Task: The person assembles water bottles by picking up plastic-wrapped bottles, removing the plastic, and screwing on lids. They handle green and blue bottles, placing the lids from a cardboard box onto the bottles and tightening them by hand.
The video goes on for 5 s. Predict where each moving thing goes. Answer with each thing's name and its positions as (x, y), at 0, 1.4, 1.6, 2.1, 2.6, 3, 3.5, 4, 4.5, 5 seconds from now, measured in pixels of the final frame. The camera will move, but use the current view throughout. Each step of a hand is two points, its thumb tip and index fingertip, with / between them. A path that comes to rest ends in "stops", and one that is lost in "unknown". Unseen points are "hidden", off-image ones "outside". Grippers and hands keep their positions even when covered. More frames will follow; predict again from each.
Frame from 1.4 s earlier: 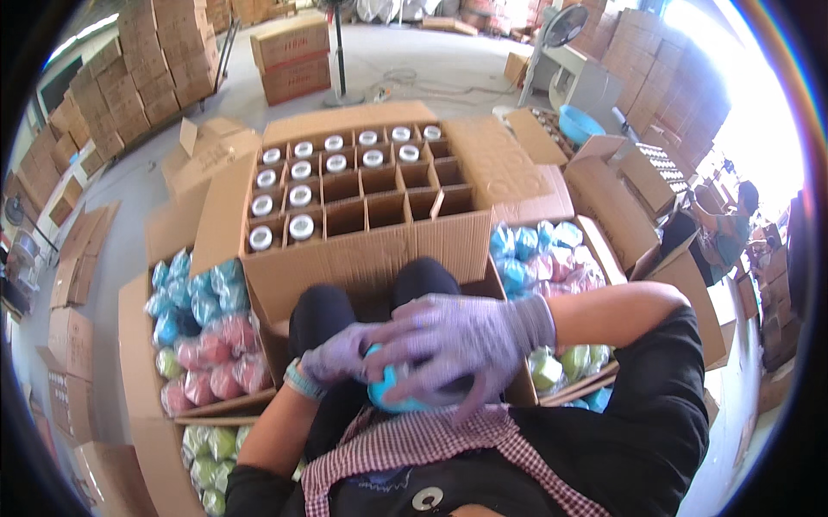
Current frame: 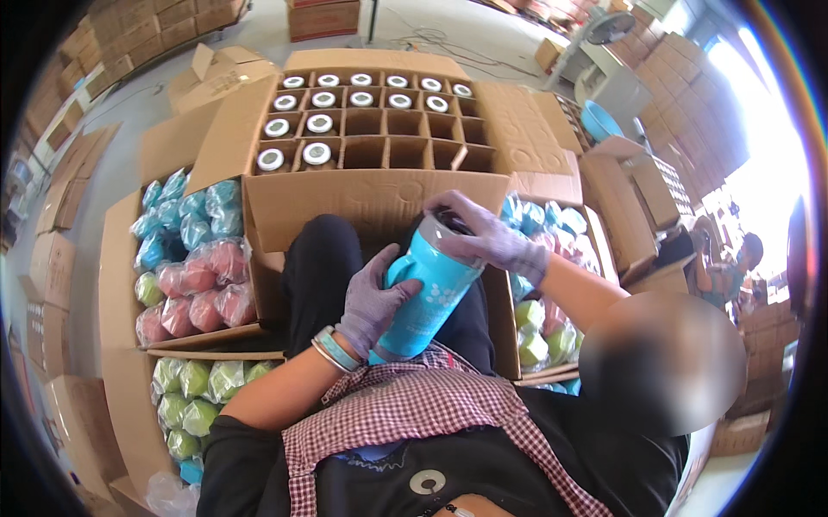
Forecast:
blue flask with handle: (424, 292) (395, 270) (382, 270) (382, 270) (384, 267) (249, 265) (205, 444) (220, 451) (214, 457) (214, 457)
clear plastic bag: (172, 494) (142, 379) (160, 193) (399, 133) (394, 262) (226, 290) (213, 454) (226, 453) (221, 461) (221, 461)
left hand: (419, 281)/(399, 248) (128, 364)/(134, 351) (162, 243)/(173, 207) (330, 232)/(326, 224) (335, 324)/(324, 317) (255, 280)/(249, 253) (215, 454)/(202, 435) (222, 434)/(221, 426) (221, 437)/(220, 427) (203, 462)/(194, 455)
right hand: (445, 239)/(431, 209) (403, 159)/(396, 148) (290, 203)/(289, 143) (412, 217)/(412, 202) (442, 346)/(425, 340) (405, 313)/(378, 293) (373, 327)/(339, 321) (378, 330)/(344, 323) (365, 331)/(332, 323) (360, 324)/(330, 316)

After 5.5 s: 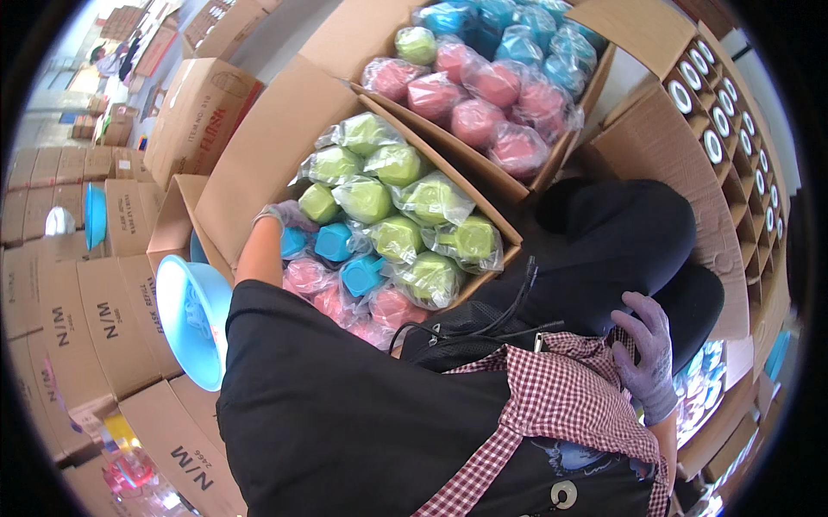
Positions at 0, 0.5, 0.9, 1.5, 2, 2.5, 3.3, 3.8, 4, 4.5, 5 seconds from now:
green flask body: (318, 203) (296, 183) (480, 130) (667, 306) (707, 332) (740, 331) (734, 308) (726, 309) (738, 298) stops
grey screw-on flask base: hidden hidden outside (713, 258) (741, 288) (765, 300) (758, 271) (750, 268) (770, 256) (718, 239) (704, 78)
clear plastic bag: (307, 199) (309, 194) (490, 89) (624, 312) (595, 302) stops
silver glass flask liner: (713, 146) (713, 146) (713, 146) (713, 146) (713, 146) (713, 146) (713, 146) (713, 146) (713, 146) (692, 143) (787, 202)
left hand: (315, 232)/(313, 216) (268, 204)/(274, 176) (408, 203)/(459, 151) (680, 294)/(717, 215) (712, 231)/(703, 217) (768, 319)/(773, 292) (769, 285)/(757, 240) (783, 252)/(762, 218) (767, 292)/(774, 209) (740, 235)/(720, 251) (733, 105)/(732, 87)
right hand: (622, 341)/(620, 314) (622, 333)/(620, 303) (687, 344)/(639, 243) (617, 363)/(659, 331) (717, 308)/(743, 285) (766, 289)/(765, 266) (765, 300)/(766, 267) (761, 280)/(748, 236) (782, 270)/(768, 224) (680, 149)/(686, 120) unknown

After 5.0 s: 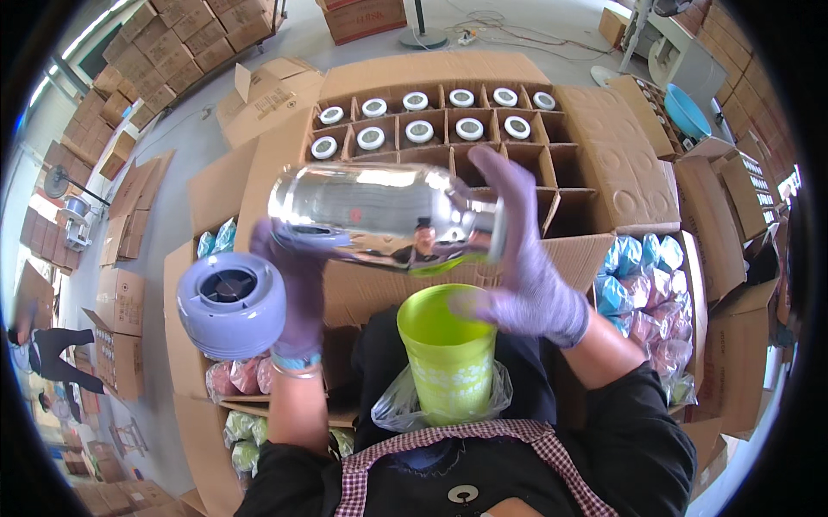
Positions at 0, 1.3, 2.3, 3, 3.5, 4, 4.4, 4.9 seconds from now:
green flask body: (449, 355) (452, 370) (453, 373) (461, 443) (491, 404) (503, 407) (492, 407) (465, 412)
grey screw-on flask base: (233, 305) (445, 308) (438, 314) (514, 435) (515, 354) (528, 360) (518, 359) (492, 369)
clear plastic bag: (433, 401) (433, 401) (438, 405) (451, 443) (485, 423) (504, 425) (495, 426) (467, 433)
left hand: (281, 245)/(278, 215) (429, 352)/(445, 301) (439, 307)/(441, 290) (476, 420)/(498, 354) (498, 419)/(485, 362) (508, 433)/(491, 359) (508, 440)/(485, 361) (477, 425)/(458, 353)
right hand: (453, 303)/(477, 163) (482, 343)/(454, 293) (486, 331)/(460, 318) (525, 442)/(471, 424) (503, 378)/(487, 344) (498, 377)/(484, 335) (498, 381)/(482, 332) (518, 372)/(508, 349)

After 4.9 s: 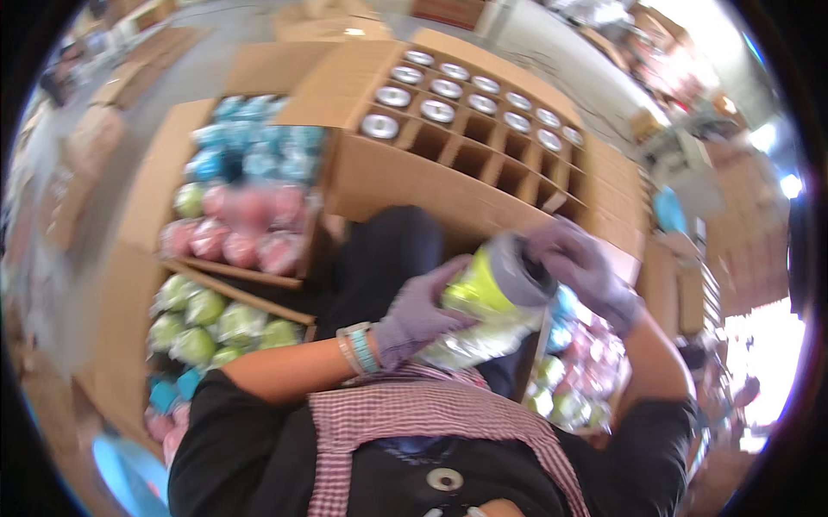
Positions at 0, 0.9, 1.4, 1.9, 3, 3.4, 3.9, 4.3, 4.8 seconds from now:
green flask body: (481, 305) (445, 336) (460, 405) (390, 335) (232, 137) (235, 200) (222, 195) (243, 190) (235, 182)
grey screw-on flask base: (521, 268) (497, 290) hidden hidden hidden hidden hidden hidden hidden
clear plastic bag: (468, 333) (458, 336) (487, 409) (367, 338) (223, 145) (235, 202) (239, 197) (243, 193) (236, 185)
blue flask with handle: (204, 165) (204, 165) (204, 165) (204, 165) (204, 165) (204, 165) (182, 186) (192, 165) (248, 96)
clear plastic bag: (204, 165) (204, 165) (204, 165) (204, 165) (204, 165) (204, 165) (180, 186) (189, 168) (283, 76)
left hand: (481, 327)/(478, 263) (432, 327)/(444, 291) (457, 361)/(507, 326) (305, 329)/(310, 308) (220, 145)/(219, 144) (240, 189)/(239, 188) (236, 170)/(232, 166) (225, 161)/(223, 166) (180, 139)/(182, 129)
right hand: (543, 273)/(539, 254) (531, 299)/(521, 274) (478, 389)/(495, 355) (502, 326)/(494, 279) (249, 138)/(250, 92) (244, 196)/(245, 174) (246, 203)/(240, 176) (248, 208)/(235, 183) (310, 184)/(299, 145)

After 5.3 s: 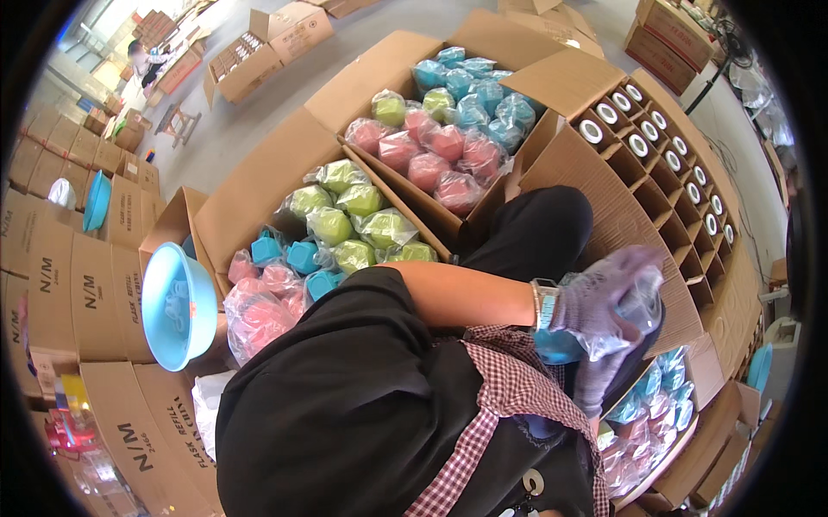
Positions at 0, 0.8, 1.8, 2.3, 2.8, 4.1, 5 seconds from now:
blue flask with handle: (569, 339) (713, 253) (730, 238) (721, 233) (713, 236) (717, 234) (698, 253)
grey screw-on flask base: (642, 64) (696, 227) (703, 215) (703, 210) (697, 210) (723, 211) (722, 221)
clear plastic bag: (621, 317) (626, 261) stops
left hand: (629, 340)/(647, 242) (640, 203)/(634, 196) (708, 214)/(709, 169) (678, 157)/(672, 193) (664, 133)/(667, 136) (625, 94)/(646, 118) (711, 266)/(711, 199)
right hand: (589, 334)/(626, 317) (665, 240)/(689, 225) (706, 212)/(669, 177) (705, 226)/(704, 198) (724, 243)/(707, 207) (747, 307)/(757, 259) (694, 211)/(686, 207)

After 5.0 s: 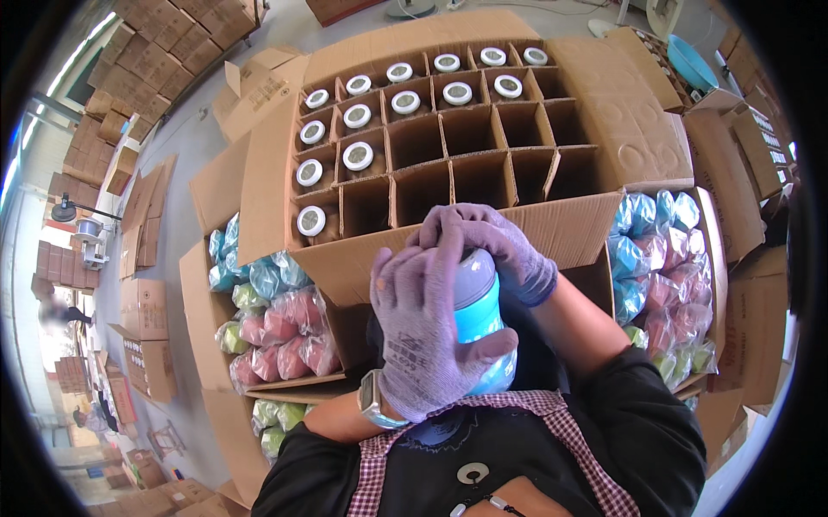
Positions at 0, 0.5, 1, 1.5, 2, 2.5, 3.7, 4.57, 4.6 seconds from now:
blue flask with handle: (481, 336) (457, 338) (448, 330) (448, 330) (448, 330) (448, 330) (478, 340) (447, 342) (447, 343)
grey screw-on flask base: (466, 275) (438, 266) (273, 322) (361, 300) (253, 272) (364, 342) (443, 267) (428, 279) (423, 282)
silver glass flask liner: (357, 156) (357, 156) (357, 156) (357, 160) (344, 186) (428, 303) hidden hidden hidden
left hand: (512, 328)/(442, 227) (451, 354)/(462, 259) (310, 290)/(325, 247) (357, 278)/(393, 256) (304, 226)/(287, 198) (343, 289)/(416, 273) (488, 361)/(473, 260) (430, 283)/(434, 251) (430, 279)/(432, 254)
right hand: (448, 251)/(440, 250) (464, 238)/(418, 225) (441, 262)/(394, 259) (366, 171)/(354, 145) (408, 231)/(390, 96) (522, 343)/(492, 243) (481, 207)/(430, 249) (453, 295)/(441, 281) (443, 339)/(426, 313)

